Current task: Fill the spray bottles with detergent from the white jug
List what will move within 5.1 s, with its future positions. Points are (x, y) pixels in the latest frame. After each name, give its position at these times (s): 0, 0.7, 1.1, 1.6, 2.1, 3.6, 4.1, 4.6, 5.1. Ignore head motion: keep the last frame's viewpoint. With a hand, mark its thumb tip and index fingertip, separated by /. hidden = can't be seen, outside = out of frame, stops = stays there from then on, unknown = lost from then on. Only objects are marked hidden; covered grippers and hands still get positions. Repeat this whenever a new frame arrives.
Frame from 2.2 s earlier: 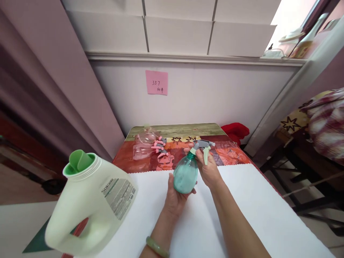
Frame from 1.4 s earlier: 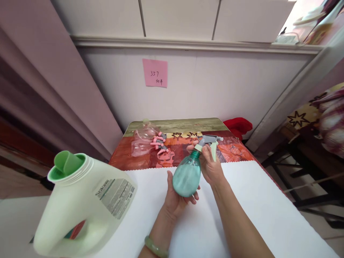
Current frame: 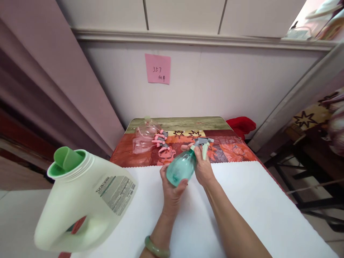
green spray bottle: (181, 168) (183, 170) (182, 169) (185, 169) (182, 171) (191, 185) (185, 181) (178, 178) (171, 172)
left hand: (187, 178)/(171, 167) (170, 170)/(190, 180) (192, 182)/(170, 161) (175, 172)/(174, 160) (176, 176)/(179, 165) (170, 173)/(200, 193) (170, 170)/(188, 170) (162, 170)/(177, 167) (156, 170)/(170, 163)
right hand: (196, 146)/(190, 146) (192, 151)/(186, 149) (192, 150)/(183, 147) (192, 150)/(190, 148) (184, 156)/(185, 148) (190, 166)/(189, 170) (182, 164)/(185, 173) (172, 168)/(180, 148) (165, 189)/(167, 158)

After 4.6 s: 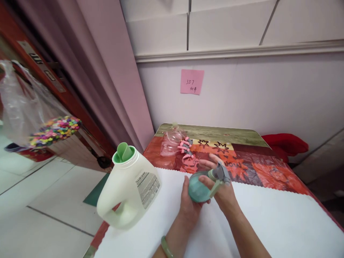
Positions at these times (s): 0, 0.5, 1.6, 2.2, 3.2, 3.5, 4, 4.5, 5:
green spray bottle: (201, 186) (194, 179) (272, 162) stops
clear pink spray bottle: (174, 136) (174, 136) (174, 136) (174, 136) (193, 133) (221, 212) (202, 237) outside outside
pink and grey spray head with tube: (188, 141) (188, 141) (188, 141) (188, 142) (212, 141) (265, 212) (213, 189) outside outside
left hand: (187, 175)/(202, 175) (181, 173)/(195, 169) (226, 202)/(219, 192) (213, 190)/(214, 188) (194, 180)/(196, 175) unknown
right hand: (200, 175)/(208, 157) (190, 194)/(194, 164) (277, 160)/(293, 160) (192, 141)/(193, 142) (203, 143)/(209, 141) (244, 212)/(244, 196) (220, 234)/(213, 192) (262, 208)/(252, 223) (256, 239)/(244, 249)

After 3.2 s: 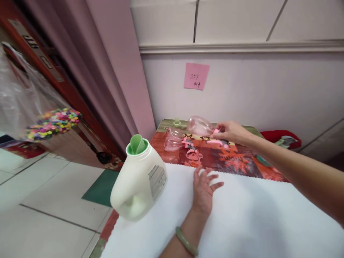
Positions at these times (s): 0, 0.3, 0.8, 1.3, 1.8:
clear pink spray bottle: (200, 127) (246, 209) (233, 247) outside outside
pink and grey spray head with tube: (219, 134) (285, 199) (236, 180) outside outside
right hand: (210, 137)/(215, 135) (257, 198)/(255, 183) (243, 216)/(229, 180) (282, 190)/(268, 206) (279, 217)/(265, 228)

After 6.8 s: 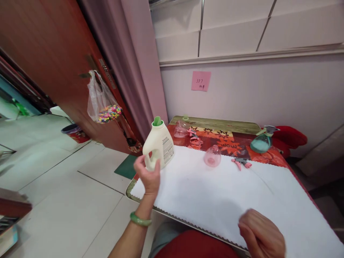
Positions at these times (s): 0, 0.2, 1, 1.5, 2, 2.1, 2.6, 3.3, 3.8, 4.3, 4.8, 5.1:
white detergent jug with green spout: (159, 145) (159, 145) (167, 162) (166, 162) (162, 160) (158, 156) (161, 149) (163, 145) (163, 144) stops
left hand: (161, 161)/(148, 155) (154, 155)/(139, 151) (164, 153)/(158, 155) (154, 167)/(143, 151) (164, 173)/(158, 163) (160, 168)/(155, 159) (162, 156)/(157, 147) (165, 152)/(158, 141) (164, 152)/(158, 139) (168, 149)/(160, 137) (171, 147)/(162, 134) (171, 146)/(161, 133)
right hand: (240, 224)/(243, 238) (215, 192)/(218, 207) (186, 161)/(189, 141) (187, 158)/(190, 144) (189, 154)/(190, 143) (189, 153)/(189, 143) (196, 146)/(191, 145) (203, 142)/(196, 141) stops

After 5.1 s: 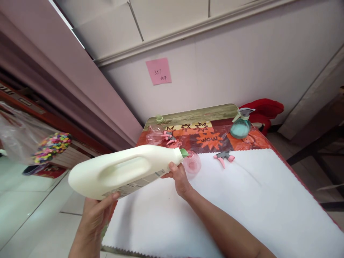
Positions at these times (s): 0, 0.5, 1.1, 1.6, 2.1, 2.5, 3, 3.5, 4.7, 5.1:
left hand: (121, 189)/(109, 167) (121, 189)/(110, 167) (120, 189)/(109, 168) (120, 190)/(111, 170) (120, 191)/(111, 170) (121, 191)/(111, 169) (120, 191)/(111, 169) (120, 191)/(112, 170) (119, 196)/(109, 172) (119, 196)/(107, 172)

